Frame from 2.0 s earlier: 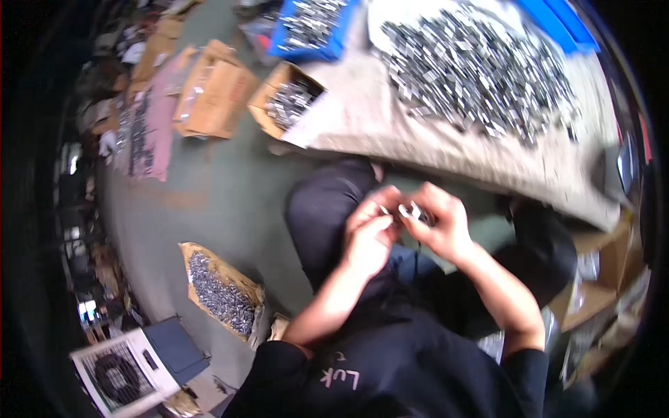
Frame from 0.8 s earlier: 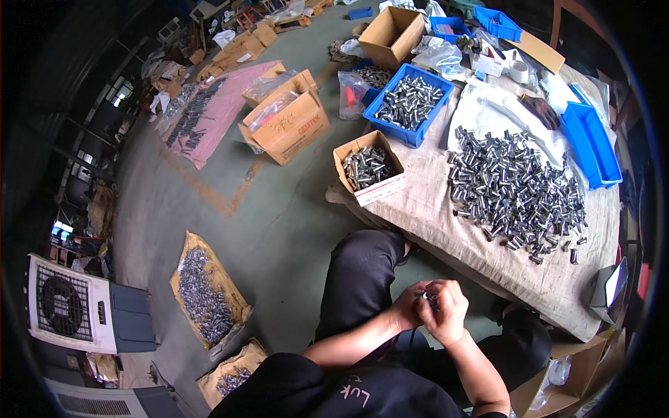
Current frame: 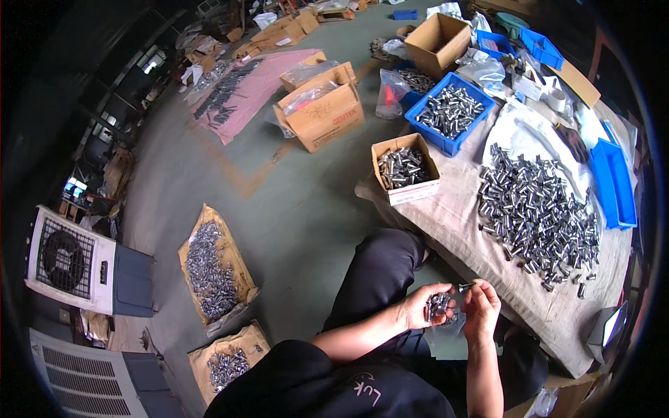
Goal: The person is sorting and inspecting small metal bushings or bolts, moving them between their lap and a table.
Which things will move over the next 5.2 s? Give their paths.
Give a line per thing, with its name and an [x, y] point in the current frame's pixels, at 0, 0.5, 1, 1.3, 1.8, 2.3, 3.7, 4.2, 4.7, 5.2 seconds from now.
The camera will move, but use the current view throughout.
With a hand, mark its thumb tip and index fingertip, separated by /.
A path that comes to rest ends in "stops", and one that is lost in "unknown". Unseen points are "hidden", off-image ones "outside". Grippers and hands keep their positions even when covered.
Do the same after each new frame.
handful of shiny metal bolts: [438, 305] [429, 297] [427, 307] [425, 283] [427, 291] [426, 291] [425, 290] [422, 298] stops
left hand: [444, 283]/[451, 291] [439, 274]/[444, 282] [443, 287]/[445, 292] [436, 286]/[439, 276] [437, 291]/[442, 280] [434, 293]/[442, 279] [438, 296]/[440, 283] [433, 273]/[442, 281] [431, 274]/[439, 282] [434, 282]/[437, 290]
right hand: [475, 285]/[474, 282] [469, 285]/[468, 280] [457, 301]/[459, 295] [459, 287]/[450, 283] [450, 298]/[453, 289] [454, 293]/[448, 289] [449, 299]/[454, 287] [466, 293]/[463, 297] [433, 310]/[437, 300] [451, 298]/[455, 289]

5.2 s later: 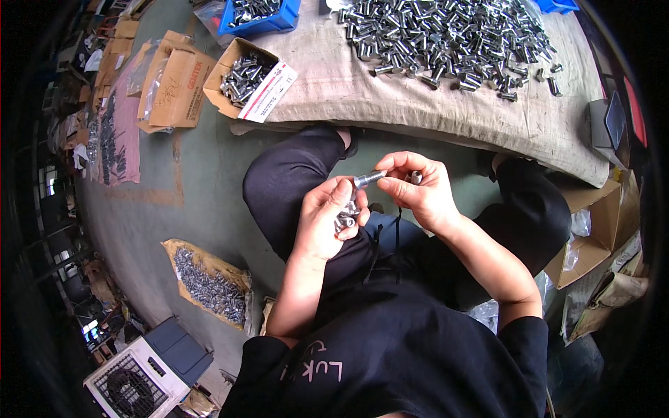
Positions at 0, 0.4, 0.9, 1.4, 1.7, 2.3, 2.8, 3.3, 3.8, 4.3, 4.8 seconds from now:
handful of shiny metal bolts: [348, 212] [345, 196] [344, 195] [346, 195] [349, 195] [350, 214] [348, 205] [343, 195] [347, 204] [357, 205] [369, 177]
left hand: [342, 180]/[358, 183] [354, 190]/[356, 169] [357, 192]/[353, 162] [357, 190]/[356, 163] [361, 189]/[363, 163] [352, 195]/[368, 168] [349, 181]/[359, 178] [357, 187]/[358, 166] [349, 186]/[361, 159] [352, 177]/[358, 167] [349, 176]/[353, 170]
right hand: [380, 183]/[380, 169] [379, 185]/[377, 170] [380, 188]/[378, 173] [379, 187]/[378, 174] [391, 177]/[386, 168] [373, 204]/[368, 193] [380, 187]/[381, 174] [380, 183]/[378, 168] [396, 168]/[393, 168] [372, 189]/[367, 188] [381, 181]/[382, 176]

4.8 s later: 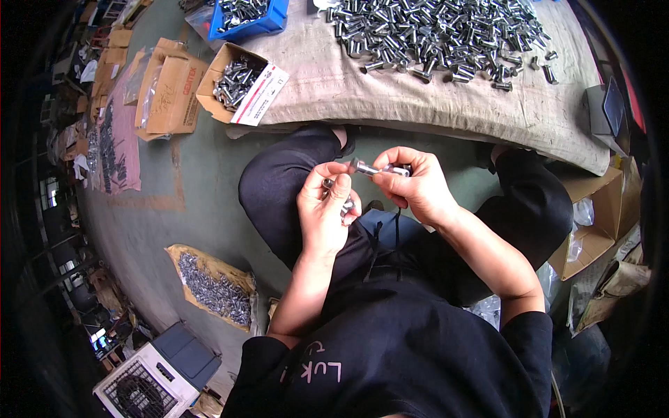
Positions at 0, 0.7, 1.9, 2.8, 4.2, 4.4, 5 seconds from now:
handful of shiny metal bolts: [363, 176] [364, 176] [366, 183] [386, 180] [391, 181] [393, 183] [388, 204]
left hand: [342, 176]/[346, 169] [352, 182]/[349, 165] [356, 192]/[351, 155] [358, 186]/[356, 165] [356, 185]/[353, 166] [357, 187]/[354, 167] [344, 184]/[349, 158]
right hand: [375, 179]/[376, 174] [376, 181]/[371, 169] [375, 186]/[370, 179] [377, 181]/[372, 166] [376, 184]/[372, 169] [379, 178]/[373, 168] [365, 197]/[359, 191]

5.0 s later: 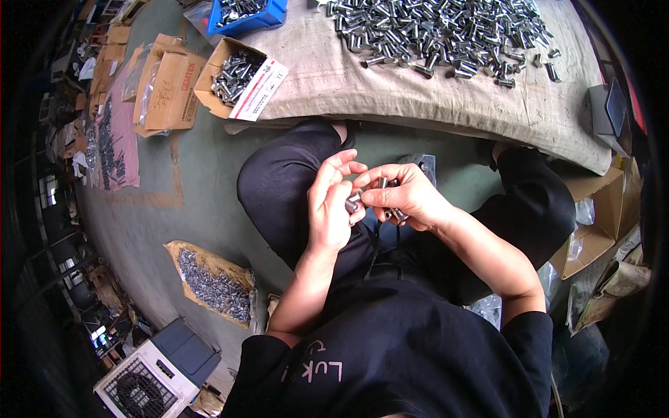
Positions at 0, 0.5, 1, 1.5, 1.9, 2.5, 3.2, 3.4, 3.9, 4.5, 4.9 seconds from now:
handful of shiny metal bolts: [390, 201] [393, 197] [397, 188] [398, 189] [400, 186] [397, 194] [398, 190] [398, 188] [391, 199] [392, 186] [396, 185]
left hand: [344, 180]/[350, 153] [340, 181]/[353, 163] [353, 179]/[352, 164] [352, 180]/[348, 163] [343, 174]/[343, 151] [366, 181]/[354, 148] [356, 186]/[350, 160] [342, 181]/[341, 150] [346, 164]/[336, 131] [360, 178]/[349, 147] [366, 181]/[351, 138]
right hand: [366, 194]/[360, 188] [371, 190]/[366, 185] [378, 176]/[371, 165] [378, 177]/[372, 164] [394, 162]/[384, 162] [379, 172]/[372, 170] [386, 167]/[377, 162] [400, 153]/[390, 166] [375, 177]/[368, 177] [381, 166]/[375, 160] [386, 159]/[375, 160]

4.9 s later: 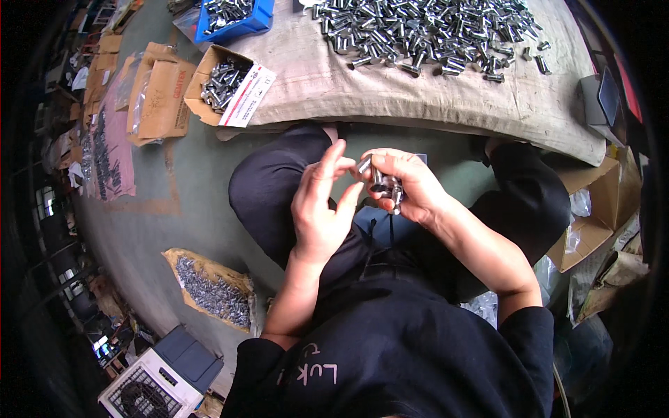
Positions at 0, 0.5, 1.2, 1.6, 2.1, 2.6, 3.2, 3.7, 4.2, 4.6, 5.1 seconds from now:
handful of shiny metal bolts: [385, 186] [387, 185] [379, 191] [382, 193] [377, 190] [374, 194] [376, 195] [376, 198] [376, 197] [382, 190] [450, 183]
left hand: [355, 183]/[337, 141] [360, 177]/[347, 148] [357, 166]/[374, 163] [345, 181]/[353, 142] [359, 175]/[360, 149] [375, 181]/[375, 165] [369, 178]/[377, 172] [371, 183]/[378, 176] [369, 184]/[377, 175] [358, 165]/[357, 142] [394, 176]/[377, 164]
right hand: [374, 160]/[364, 162] [388, 158]/[379, 165] [379, 166]/[371, 171] [379, 166]/[371, 176] [376, 166]/[369, 172] [371, 170]/[366, 172] [374, 171]/[367, 175] [374, 172]/[368, 175] [375, 170]/[367, 173] [382, 166]/[374, 171] [454, 163]/[448, 166]

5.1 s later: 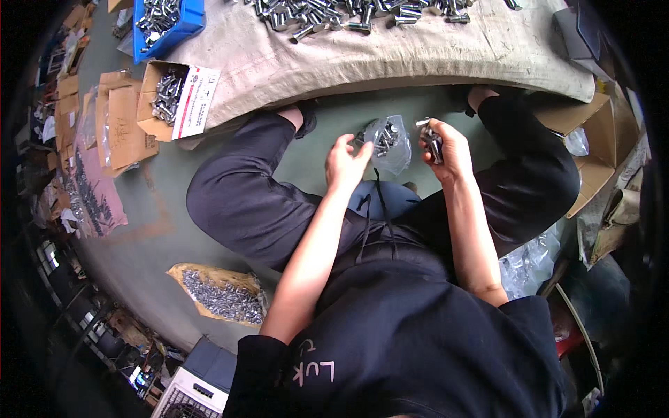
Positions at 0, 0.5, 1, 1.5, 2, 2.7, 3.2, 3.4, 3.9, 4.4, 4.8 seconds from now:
handful of shiny metal bolts: hidden hidden hidden hidden outside outside outside outside outside [374, 15] [326, 113]
left hand: [370, 146]/[350, 137] [371, 150]/[368, 141] [366, 149]/[357, 140] [366, 131]/[359, 116] [382, 122]/[379, 108] [335, 24]/[343, 19] [345, 20]/[347, 17] [369, 11]/[374, 9] outside outside [293, 86]/[307, 82]
right hand: [431, 121]/[425, 125] [377, 139]/[381, 140] [442, 88]/[441, 89] [382, 20]/outside [389, 9]/outside [394, 9]/outside [404, 4]/outside outside outside outside [341, 143]/[353, 136]

